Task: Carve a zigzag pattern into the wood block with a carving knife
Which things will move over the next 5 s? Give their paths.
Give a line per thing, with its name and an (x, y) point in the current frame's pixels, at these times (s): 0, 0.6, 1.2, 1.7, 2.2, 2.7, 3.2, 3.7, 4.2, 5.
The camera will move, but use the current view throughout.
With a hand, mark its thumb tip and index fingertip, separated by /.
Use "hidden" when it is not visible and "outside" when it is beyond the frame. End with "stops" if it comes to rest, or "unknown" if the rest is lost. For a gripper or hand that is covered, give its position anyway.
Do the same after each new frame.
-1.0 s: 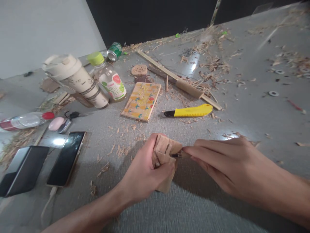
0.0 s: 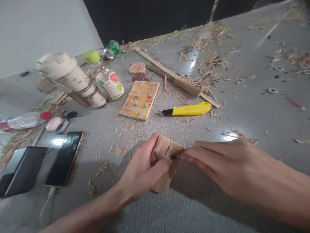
carved wood block: (165, 163) (161, 165) (162, 169) (160, 169) (160, 168) (164, 168) (166, 165) (169, 166) (174, 174) (172, 175)
wooden-handled carving knife: (184, 157) (187, 155) (182, 155) (178, 154) (177, 153) (181, 140) (183, 141) (187, 141) (196, 148) (196, 150)
left hand: (169, 159)/(167, 154) (167, 159)/(166, 135) (167, 162)/(167, 138) (164, 161)/(163, 148) (162, 160)/(160, 148) (168, 162)/(165, 149) (169, 165)/(168, 152) (169, 171)/(173, 157) (168, 183)/(178, 165) (168, 183)/(176, 166)
right hand: (196, 161)/(194, 168) (199, 159)/(189, 156) (195, 158)/(184, 157) (189, 158)/(186, 166) (184, 157)/(182, 163) (175, 150)/(177, 151) (175, 156)/(179, 160) (175, 165)/(180, 163) (180, 180)/(186, 173) (179, 180)/(183, 175)

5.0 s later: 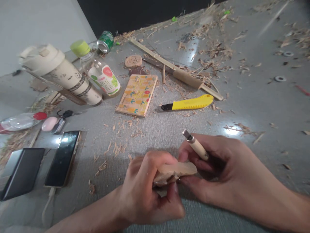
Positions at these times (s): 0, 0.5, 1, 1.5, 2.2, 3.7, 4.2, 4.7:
carved wood block: (172, 175) (173, 175) (172, 175) (173, 175) (178, 178) (160, 169) stops
wooden-handled carving knife: (198, 147) (197, 147) (196, 146) (197, 148) (201, 155) (182, 157) (184, 157) (186, 157)
left hand: (168, 182)/(176, 165) (168, 183)/(175, 166) (167, 182)/(176, 165) (168, 181)/(178, 165) (169, 187)/(183, 173) (161, 159)/(158, 150) (164, 161)/(160, 151) (167, 161)/(160, 151)
right hand: (179, 179)/(183, 175) (178, 180)/(184, 174) (178, 179)/(182, 174) (181, 180)/(184, 174) (187, 185)/(190, 180) (191, 157)/(181, 160) (190, 157)/(183, 164) (194, 159)/(186, 164)

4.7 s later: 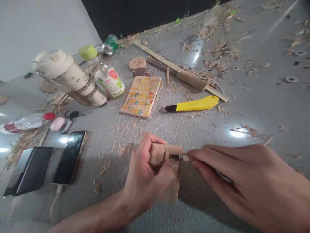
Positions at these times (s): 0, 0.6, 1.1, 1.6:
wooden-handled carving knife: (191, 159) (186, 159) (189, 166) (191, 167)
left hand: (172, 163)/(165, 152) (169, 161)/(164, 152) (165, 165)/(167, 155) (170, 170)/(170, 159)
right hand: (199, 162)/(191, 166) (208, 173)/(193, 176) (210, 175)/(198, 178) (215, 180)/(202, 185)

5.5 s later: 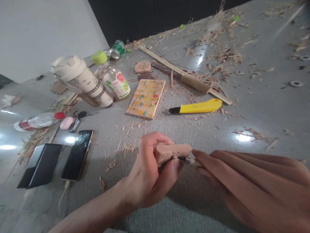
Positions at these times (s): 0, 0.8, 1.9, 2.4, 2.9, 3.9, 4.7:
carved wood block: (171, 156) (172, 164) (169, 147) (185, 136) (181, 136) (184, 147) (170, 151)
wooden-handled carving knife: (195, 162) (195, 151) (206, 138) (216, 115) (219, 113) (221, 119) (204, 128)
left hand: (174, 163)/(166, 141) (174, 149)/(163, 133) (161, 129)/(161, 126) (173, 156)/(161, 120) (171, 153)/(168, 128) (195, 176)/(173, 121) (164, 132)/(165, 126)
right hand: (215, 177)/(196, 170) (216, 162)/(200, 159) (189, 147)/(199, 152) (203, 121)/(189, 120) (215, 116)/(189, 119) (203, 123)/(194, 126) unknown

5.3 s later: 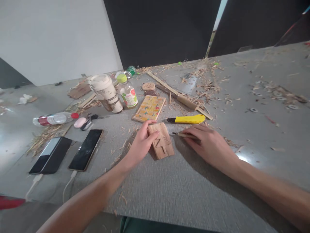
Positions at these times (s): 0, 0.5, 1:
carved wood block: (161, 140) (169, 143) (169, 143)
left hand: (159, 131)/(157, 124) (153, 134)/(153, 123) (93, 143)/(85, 132)
right hand: (185, 136)/(180, 136) (169, 158)/(166, 141) (170, 156)/(166, 139)

